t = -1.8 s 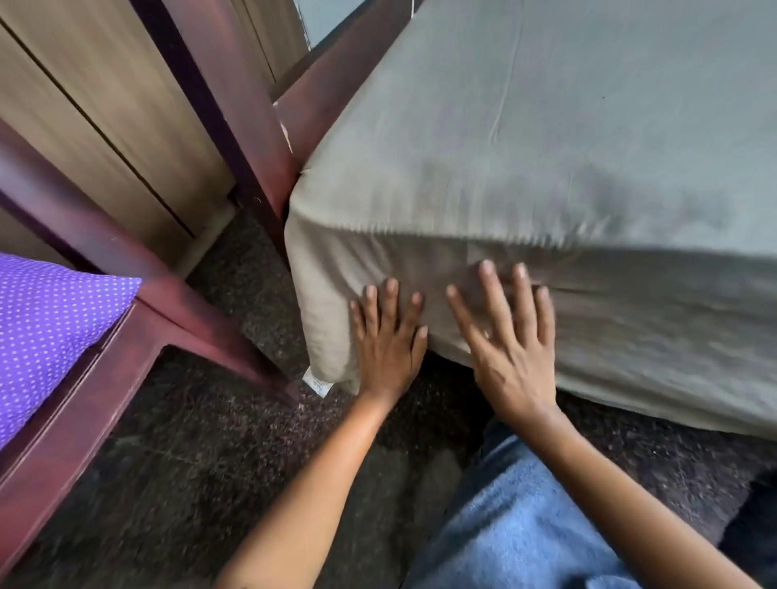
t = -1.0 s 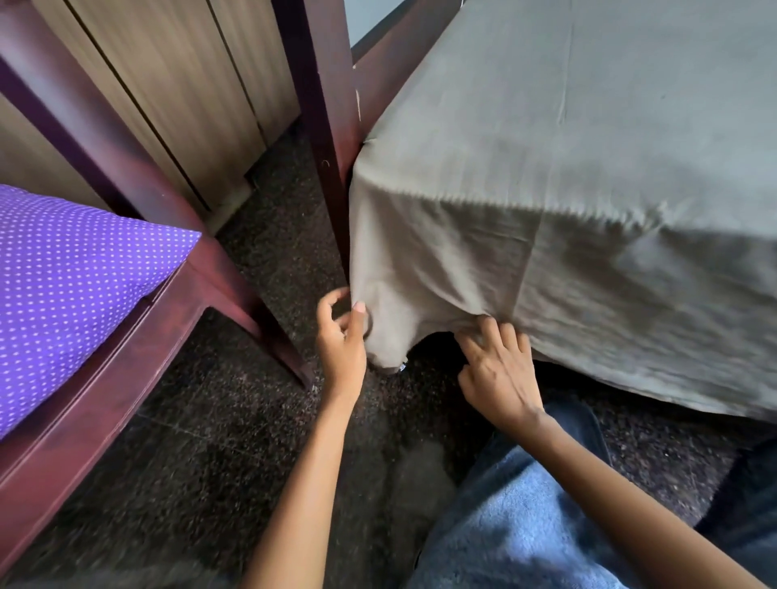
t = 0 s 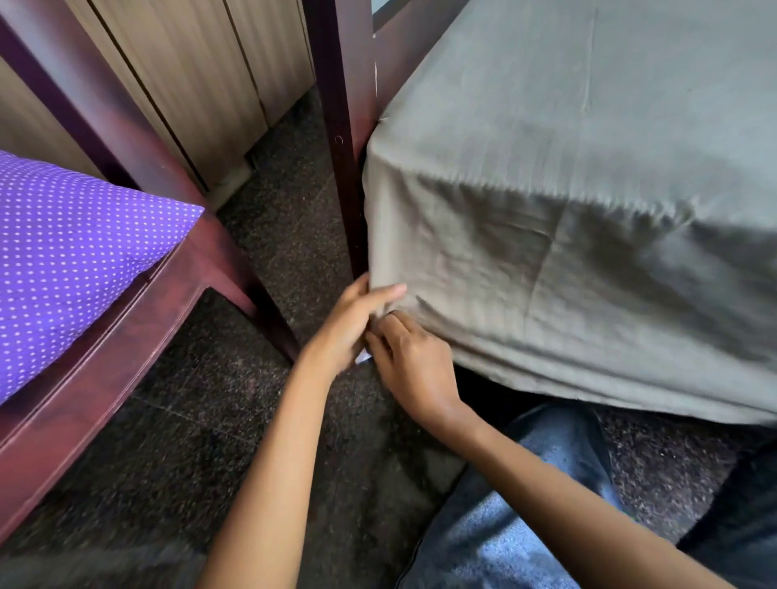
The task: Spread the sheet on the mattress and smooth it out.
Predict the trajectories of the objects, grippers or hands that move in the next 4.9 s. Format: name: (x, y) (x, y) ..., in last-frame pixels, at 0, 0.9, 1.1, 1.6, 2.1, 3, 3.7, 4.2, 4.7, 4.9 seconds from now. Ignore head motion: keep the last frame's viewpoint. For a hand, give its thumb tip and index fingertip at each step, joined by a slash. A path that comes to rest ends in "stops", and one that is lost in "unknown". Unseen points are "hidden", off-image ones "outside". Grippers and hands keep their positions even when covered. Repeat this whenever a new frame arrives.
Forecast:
grey striped bed sheet: (589, 194) (567, 194) (566, 188) (552, 200) (545, 193) (534, 192) (544, 197) (535, 203) (569, 198) (582, 206)
left hand: (398, 287)/(407, 275) (346, 300)/(357, 312) (384, 312)/(390, 295) (394, 308)/(395, 294) (372, 321)/(385, 299) (373, 305)/(384, 294) (396, 291)/(391, 295) (369, 331)/(370, 301) (382, 310)/(374, 272) (395, 307)/(384, 288)
right hand: (372, 332)/(378, 337) (397, 343)/(399, 320) (403, 362)/(401, 320) (408, 338)/(411, 313) (398, 342)/(406, 308) (400, 355)/(401, 309) (420, 341)/(411, 301) (380, 319)/(386, 280) (494, 388)/(484, 358) (530, 383)/(530, 347)

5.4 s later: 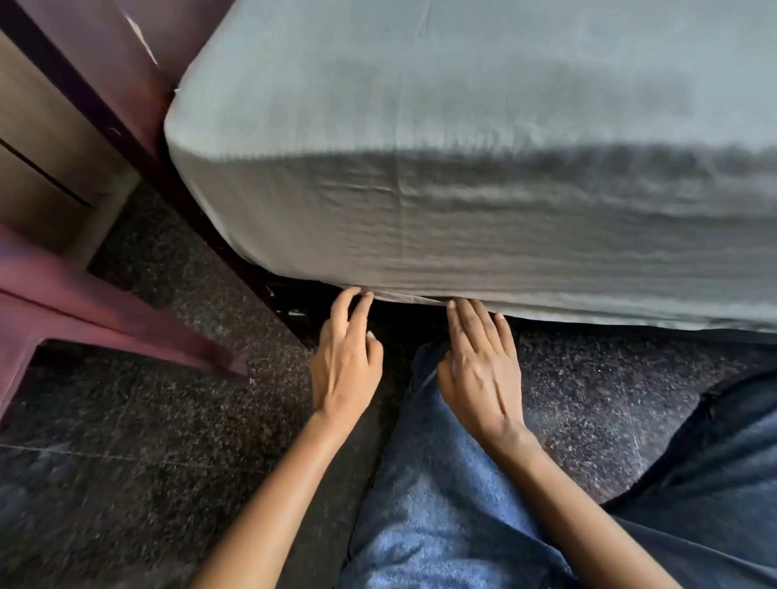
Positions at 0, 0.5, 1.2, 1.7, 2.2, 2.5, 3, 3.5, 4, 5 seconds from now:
grey striped bed sheet: (486, 152) (494, 147) (536, 127) (588, 127) (574, 137) (574, 129) (572, 128) (569, 134) (603, 117) (737, 97)
left hand: (369, 337)/(371, 298) (368, 332)/(371, 295) (448, 335)/(458, 312) (501, 353)/(497, 308) (505, 358)/(517, 310) (492, 348)/(493, 308) (505, 360)/(500, 294) (530, 354)/(526, 310) (473, 330)/(482, 285) (634, 343)/(619, 303)
right hand: (453, 360)/(455, 307) (455, 327)/(450, 314) (475, 357)/(453, 320) (610, 361)/(602, 315) (592, 341)/(602, 296) (615, 341)/(610, 298) (590, 350)/(593, 309) (582, 324)/(578, 300) (575, 337)/(577, 286) (766, 338)/(760, 351)

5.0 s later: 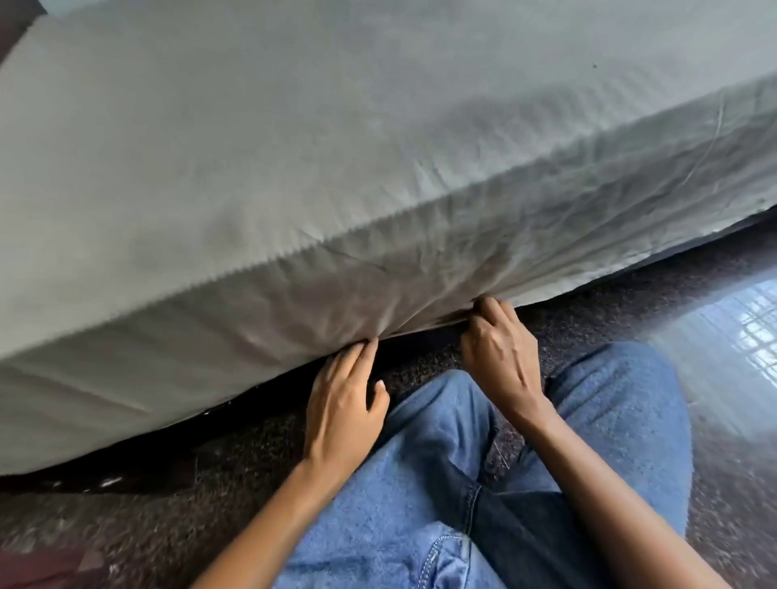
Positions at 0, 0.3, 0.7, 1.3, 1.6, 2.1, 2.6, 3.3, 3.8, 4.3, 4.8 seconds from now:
grey striped bed sheet: (358, 176) (363, 187) (360, 184) (429, 157) (461, 139) (474, 120) (480, 111) (512, 122) (519, 104) (579, 70) (592, 68)
left hand: (380, 382)/(373, 347) (391, 400)/(382, 350) (457, 399)/(458, 365) (464, 361)/(465, 316) (511, 340)/(504, 288) (545, 330)/(507, 288) (564, 306)/(537, 279) (584, 328)/(560, 291) (595, 311)/(555, 257) (677, 248)/(636, 229) (672, 248)/(642, 223)
right hand: (474, 332)/(477, 343) (484, 344)/(476, 313) (469, 331)/(467, 316) (512, 324)/(490, 300) (583, 306)/(570, 294) (631, 282)/(613, 290) (659, 271)/(626, 249) (629, 268)/(607, 227) (651, 271)/(610, 232) (747, 234)/(710, 228) (720, 234)/(701, 204)

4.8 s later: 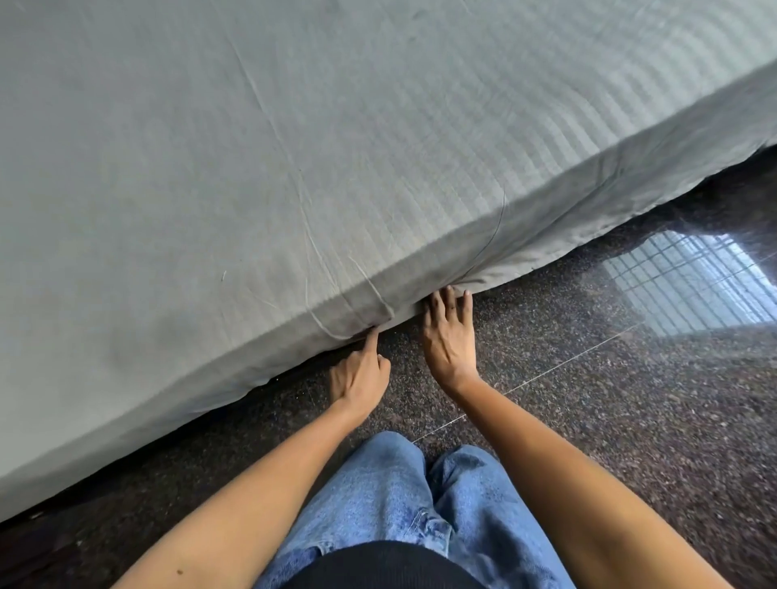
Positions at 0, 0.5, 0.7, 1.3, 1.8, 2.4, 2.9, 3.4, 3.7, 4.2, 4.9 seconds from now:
grey striped bed sheet: (316, 176) (313, 178) (318, 174) (316, 174) (304, 168) (410, 111) (445, 89) (428, 92) (424, 91) (420, 96) (432, 75)
left hand: (380, 351)/(372, 319) (393, 357)/(375, 315) (387, 361)/(368, 324) (380, 359)/(355, 327) (339, 374)/(335, 337) (485, 311)/(480, 273) (492, 309)/(481, 269) (497, 299)/(477, 258) (478, 312)/(467, 274) (481, 296)/(470, 261) (541, 274)/(541, 267)
right hand: (429, 329)/(427, 293) (442, 326)/(425, 287) (448, 336)/(429, 306) (426, 357)/(408, 330) (392, 370)/(377, 324) (556, 274)/(554, 266) (545, 292)/(536, 241) (534, 273)/(528, 228) (543, 274)/(528, 230) (513, 294)/(492, 250) (587, 250)/(580, 207)

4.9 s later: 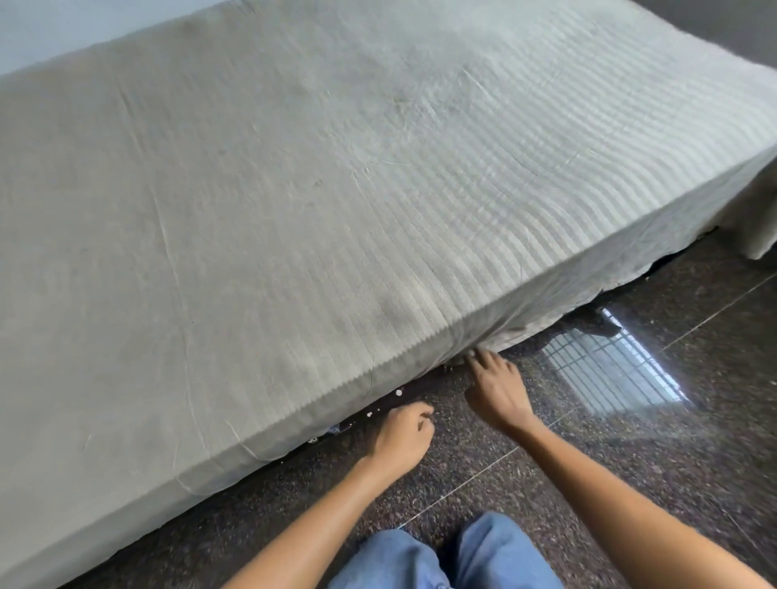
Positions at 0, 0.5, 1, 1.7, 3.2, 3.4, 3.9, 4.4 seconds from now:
grey striped bed sheet: (334, 231) (416, 208) (396, 204) (389, 198) (456, 190) (463, 183) (477, 172) (499, 156)
left hand: (425, 414)/(430, 403) (471, 392)/(460, 354) (475, 384)/(466, 347) (485, 381)/(456, 348) (516, 351)/(491, 326) (518, 351)/(493, 326) (537, 335)/(527, 319) (575, 323)/(568, 292)
right hand: (472, 383)/(465, 343) (512, 354)/(501, 338) (498, 357)/(498, 319) (563, 339)/(549, 312) (537, 325)/(531, 303) (542, 319)/(534, 309) (548, 344)/(536, 296) (619, 297)/(606, 285)

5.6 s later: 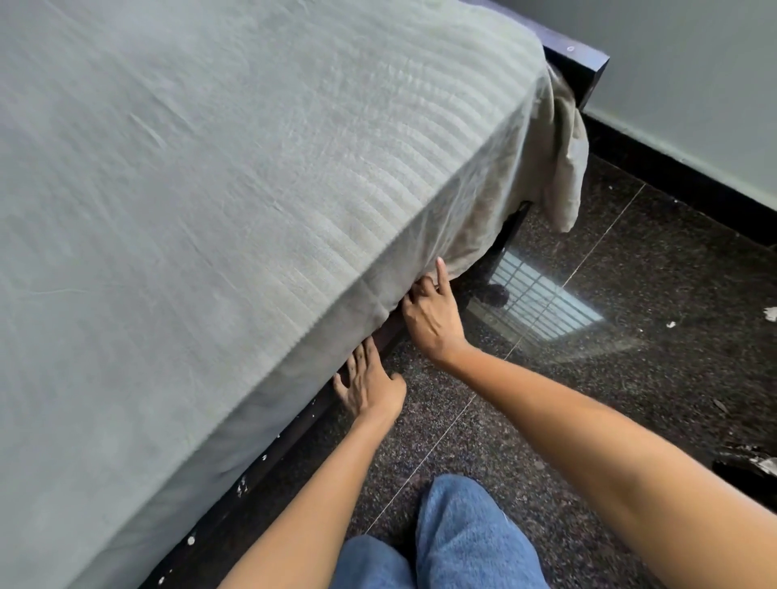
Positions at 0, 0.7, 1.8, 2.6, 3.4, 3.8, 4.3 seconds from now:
grey striped bed sheet: (225, 225) (241, 199) (272, 166) (281, 155) (263, 181) (242, 204) (251, 176)
left hand: (393, 371)/(362, 330) (414, 328)/(405, 292) (444, 312)/(422, 293) (479, 272)/(451, 234) (426, 329)/(397, 289) (406, 345)/(393, 302) (417, 341)/(399, 300)
right hand: (409, 309)/(405, 289) (460, 268)/(447, 264) (466, 272)/(444, 249) (494, 247)/(484, 230) (470, 248)/(470, 229) (419, 316)/(404, 293) (439, 293)/(431, 274)

